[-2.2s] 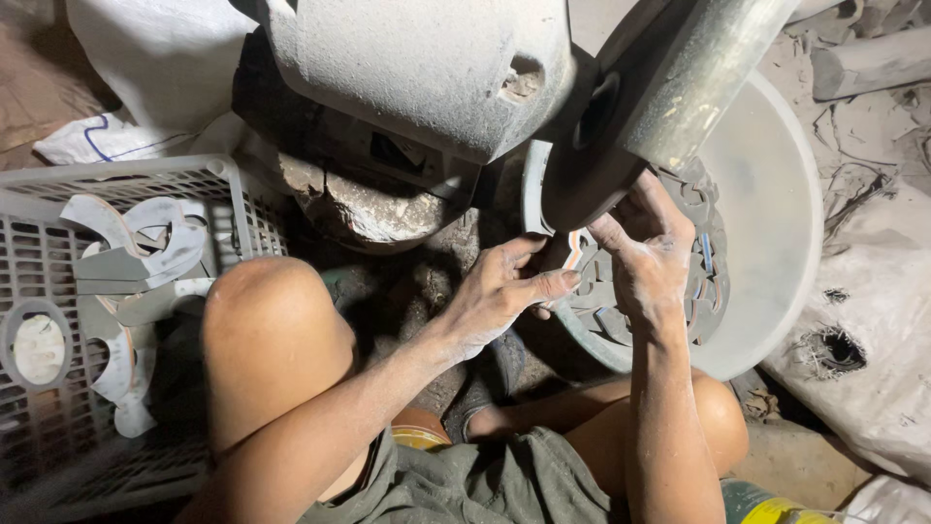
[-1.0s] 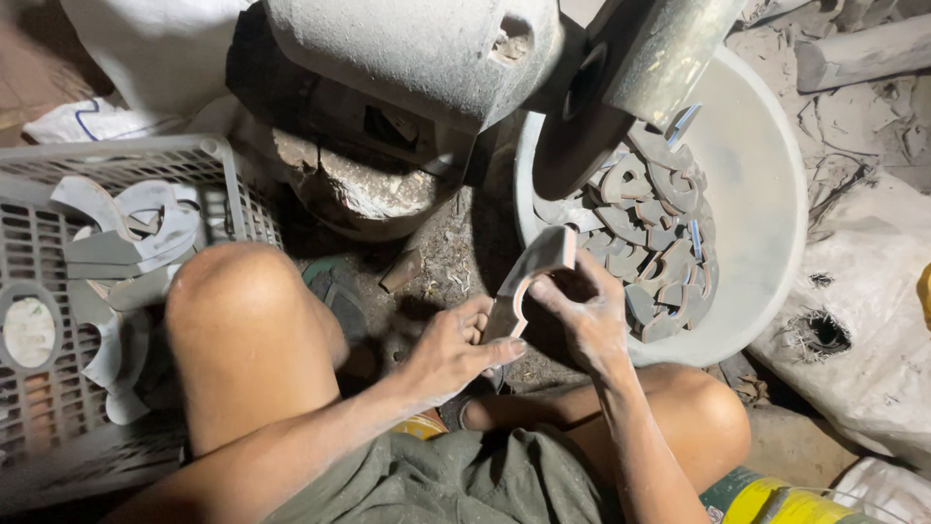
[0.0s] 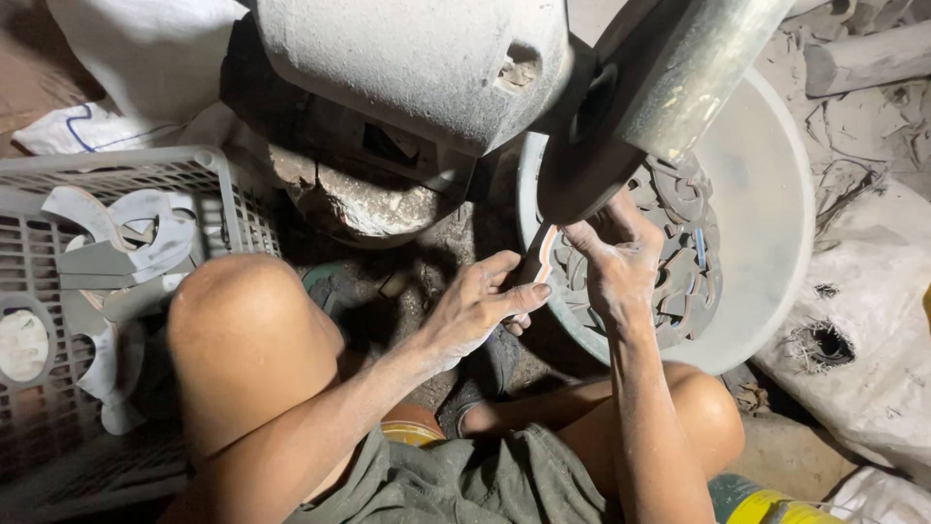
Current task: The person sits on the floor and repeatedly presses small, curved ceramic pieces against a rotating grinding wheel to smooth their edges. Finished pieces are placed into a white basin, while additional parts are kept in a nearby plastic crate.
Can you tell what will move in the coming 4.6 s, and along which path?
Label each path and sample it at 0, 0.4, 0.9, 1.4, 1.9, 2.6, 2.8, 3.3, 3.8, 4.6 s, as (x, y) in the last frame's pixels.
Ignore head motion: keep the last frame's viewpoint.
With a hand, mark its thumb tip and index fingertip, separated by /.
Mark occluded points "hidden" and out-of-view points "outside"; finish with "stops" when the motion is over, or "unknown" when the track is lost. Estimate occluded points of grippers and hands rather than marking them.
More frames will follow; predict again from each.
curved grey ceramic piece with orange-striped edge: (545, 247) (519, 268) (519, 275) (195, 251) (202, 234) stops
curved grey ceramic piece with yellow-orange striped edge: hidden hidden hidden hidden hidden hidden (588, 244) (579, 241) (548, 232) (543, 235)
left hand: (542, 293)/(525, 262) (511, 340)/(506, 332) (509, 352)/(488, 310) (290, 393)/(405, 244) (423, 411)/(502, 360) (483, 379)/(518, 349) (508, 337)/(498, 329) (553, 291)/(543, 261) (538, 263)/(513, 236) (538, 261)/(512, 235)
right hand: (561, 224)/(571, 193) (532, 277)/(545, 236) (547, 298)/(566, 250) (636, 248)/(640, 229) (571, 305)/(564, 281) (551, 279)/(565, 265) (605, 220)/(594, 218) (608, 222)/(607, 180) (577, 202)/(579, 158) (573, 196)/(571, 164)

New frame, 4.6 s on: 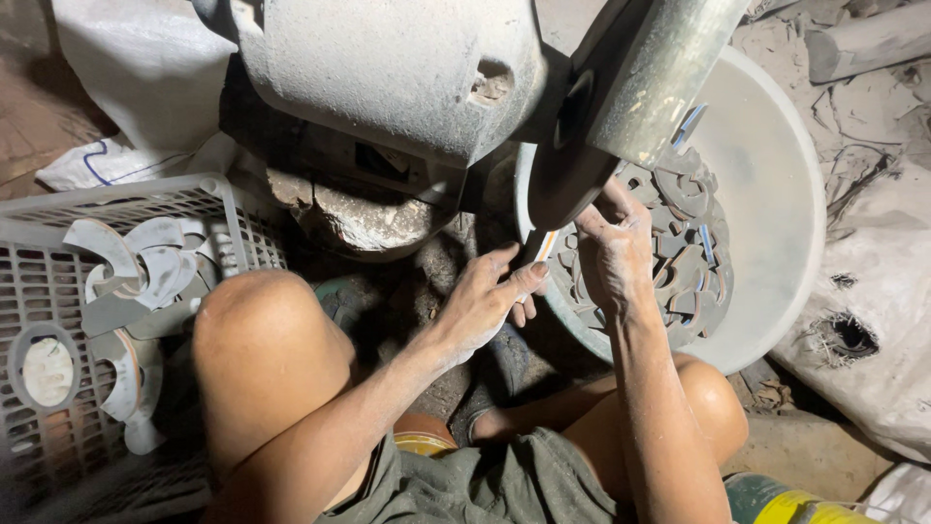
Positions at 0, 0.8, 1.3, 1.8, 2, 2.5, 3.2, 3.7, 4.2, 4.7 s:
curved grey ceramic piece with yellow-orange striped edge: (545, 243) (552, 310) (553, 250) (537, 259) (532, 282) (553, 254) (561, 305) (556, 264) (585, 285) (580, 229)
left hand: (540, 269)/(516, 243) (530, 381)/(517, 339) (554, 285)/(519, 250) (542, 294)/(506, 260) (525, 347)/(493, 298) (543, 298)/(524, 255) (538, 363)/(522, 316) (534, 316)/(512, 273) (530, 311)/(545, 310) (575, 301)/(568, 282)
right hand: (571, 203)/(568, 171) (582, 317)/(584, 254) (580, 226)/(581, 189) (556, 234)/(561, 202) (545, 290)/(559, 240) (578, 239)/(588, 197) (588, 316)/(599, 253) (568, 270)/(582, 217) (627, 259)/(635, 227) (590, 234)/(612, 177)

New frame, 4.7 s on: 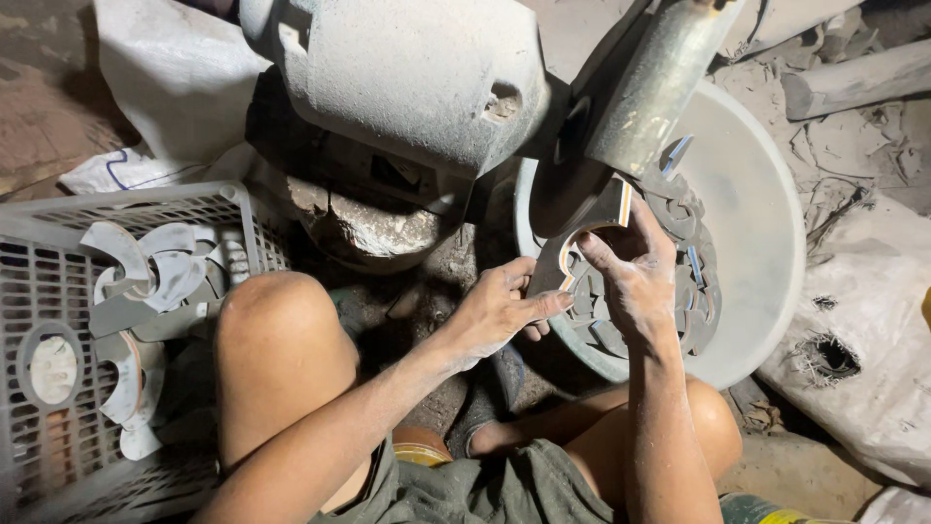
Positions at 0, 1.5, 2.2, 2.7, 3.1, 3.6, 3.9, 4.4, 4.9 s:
curved grey ceramic piece with yellow-orange striped edge: (570, 233) (520, 301) (545, 260) (513, 291) (518, 297) (231, 255) (81, 254) stops
curved grey ceramic piece with blue-striped edge: hidden hidden hidden hidden hidden hidden hidden (586, 323) (511, 296)
left hand: (567, 301)/(561, 287) (515, 360)/(515, 359) (545, 298)/(542, 304) (506, 343)/(508, 346) (507, 356)/(491, 321) (346, 361)/(411, 233) (434, 342)/(494, 288) (523, 352)/(530, 354) (526, 322)/(499, 305)
right hand: (580, 238)/(599, 188) (533, 304)/(539, 277) (567, 231)/(580, 192) (529, 282)/(543, 249) (552, 309)/(565, 263) (619, 263)/(622, 245) (609, 283)/(621, 275) (599, 318)/(604, 309) (520, 358)/(528, 351)

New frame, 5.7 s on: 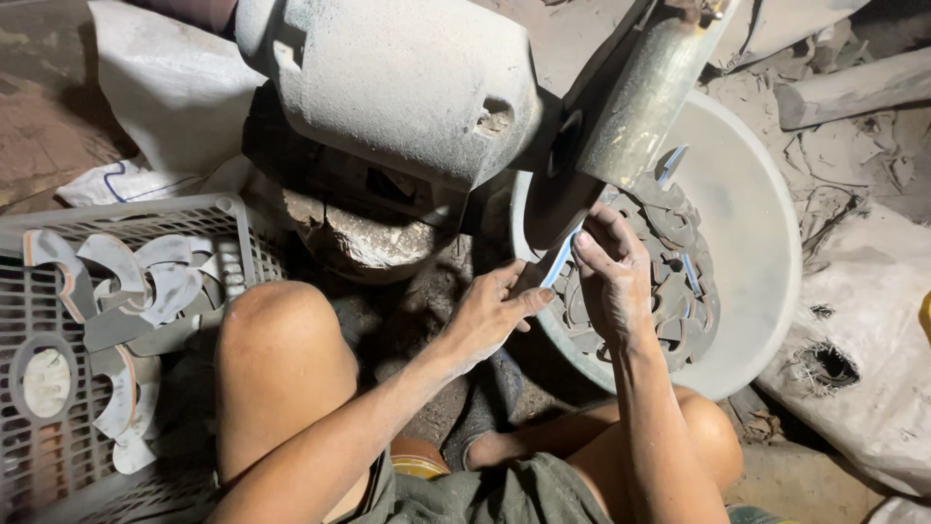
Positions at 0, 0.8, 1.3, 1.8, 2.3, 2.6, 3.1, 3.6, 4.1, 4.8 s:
curved grey ceramic piece with blue-striped edge: (557, 258) (534, 271) (533, 288) (540, 314) (541, 273) (524, 298) (565, 300) (567, 247) (548, 262) (535, 278)
left hand: (549, 291)/(524, 258) (547, 266)/(537, 283) (531, 312)/(502, 281) (524, 374)/(508, 334) (537, 293)/(511, 269) (510, 355)/(486, 313) (520, 312)/(539, 319) (563, 308)/(557, 284) (554, 290)/(557, 284) (534, 322)/(535, 316)
right hand: (582, 238)/(581, 205) (568, 218)/(567, 195) (552, 253)/(554, 229) (567, 314)/(563, 269) (558, 242)/(562, 214) (531, 309)/(546, 265) (598, 281)/(605, 251) (571, 247)/(590, 210) (562, 229)/(579, 186) (541, 265)/(552, 228)

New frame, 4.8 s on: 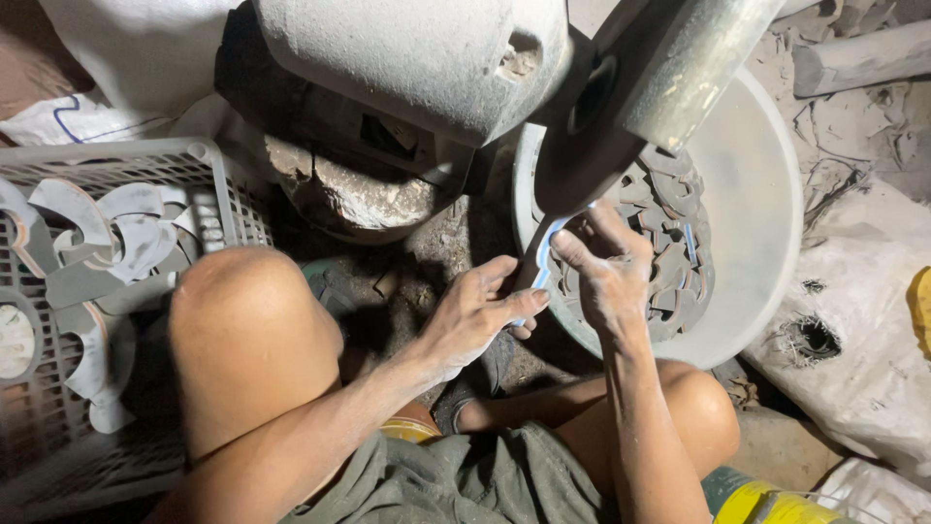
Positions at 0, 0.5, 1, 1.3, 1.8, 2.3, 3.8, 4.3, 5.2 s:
curved grey ceramic piece with blue-striped edge: (543, 252) (531, 269) (562, 235) (533, 257) (539, 238) (522, 266) (499, 276) (449, 199) (65, 225)
left hand: (540, 300)/(538, 292) (523, 346)/(507, 317) (562, 279)/(556, 259) (531, 306)/(527, 289) (546, 291)/(538, 275) (521, 322)/(517, 306) (495, 333)/(488, 327) (482, 351)/(516, 267) (541, 383)/(543, 362)
right hand: (551, 239)/(565, 197) (553, 284)/(563, 239) (587, 205)/(607, 160) (546, 233)/(562, 197) (570, 217)/(583, 180) (543, 246)/(556, 210) (522, 269)/(540, 229) (590, 268)/(603, 235) (602, 270)/(608, 257)

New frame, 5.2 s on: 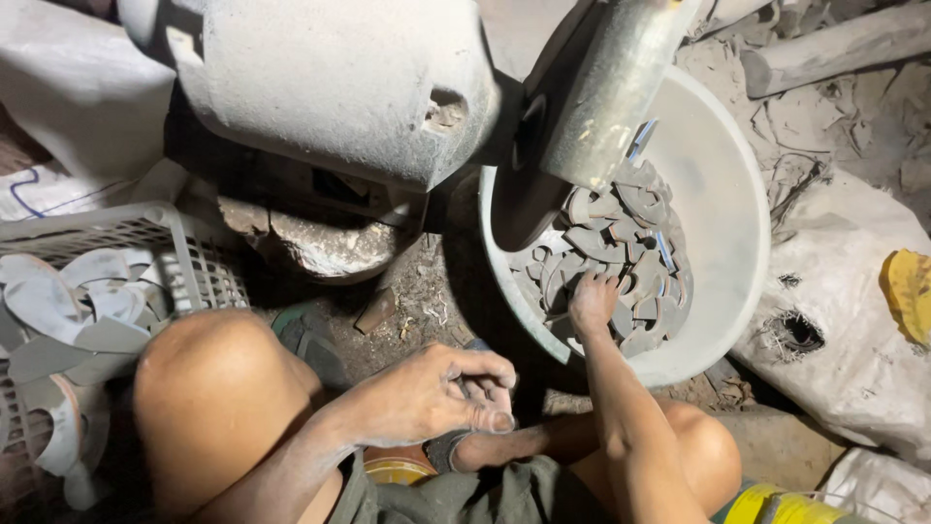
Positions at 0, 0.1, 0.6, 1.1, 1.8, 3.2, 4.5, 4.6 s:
curved grey ceramic piece with pale orange edge: hidden hidden (549, 285) (551, 297) (508, 264) (501, 332) (500, 334) (511, 332)
left hand: (506, 427)/(513, 401) (510, 419)/(512, 398) (494, 380)/(475, 365) (529, 357)/(506, 304) (510, 286)/(503, 264) (485, 401)/(461, 341) (478, 394)/(453, 338) (481, 391)/(461, 339)
right hand: (584, 288)/(589, 274) (583, 287)/(586, 272) (554, 261)/(549, 268) (600, 251)/(572, 240) (534, 223)/(531, 187) (519, 342)/(523, 281) (522, 346)/(527, 293) (532, 339)/(538, 288)

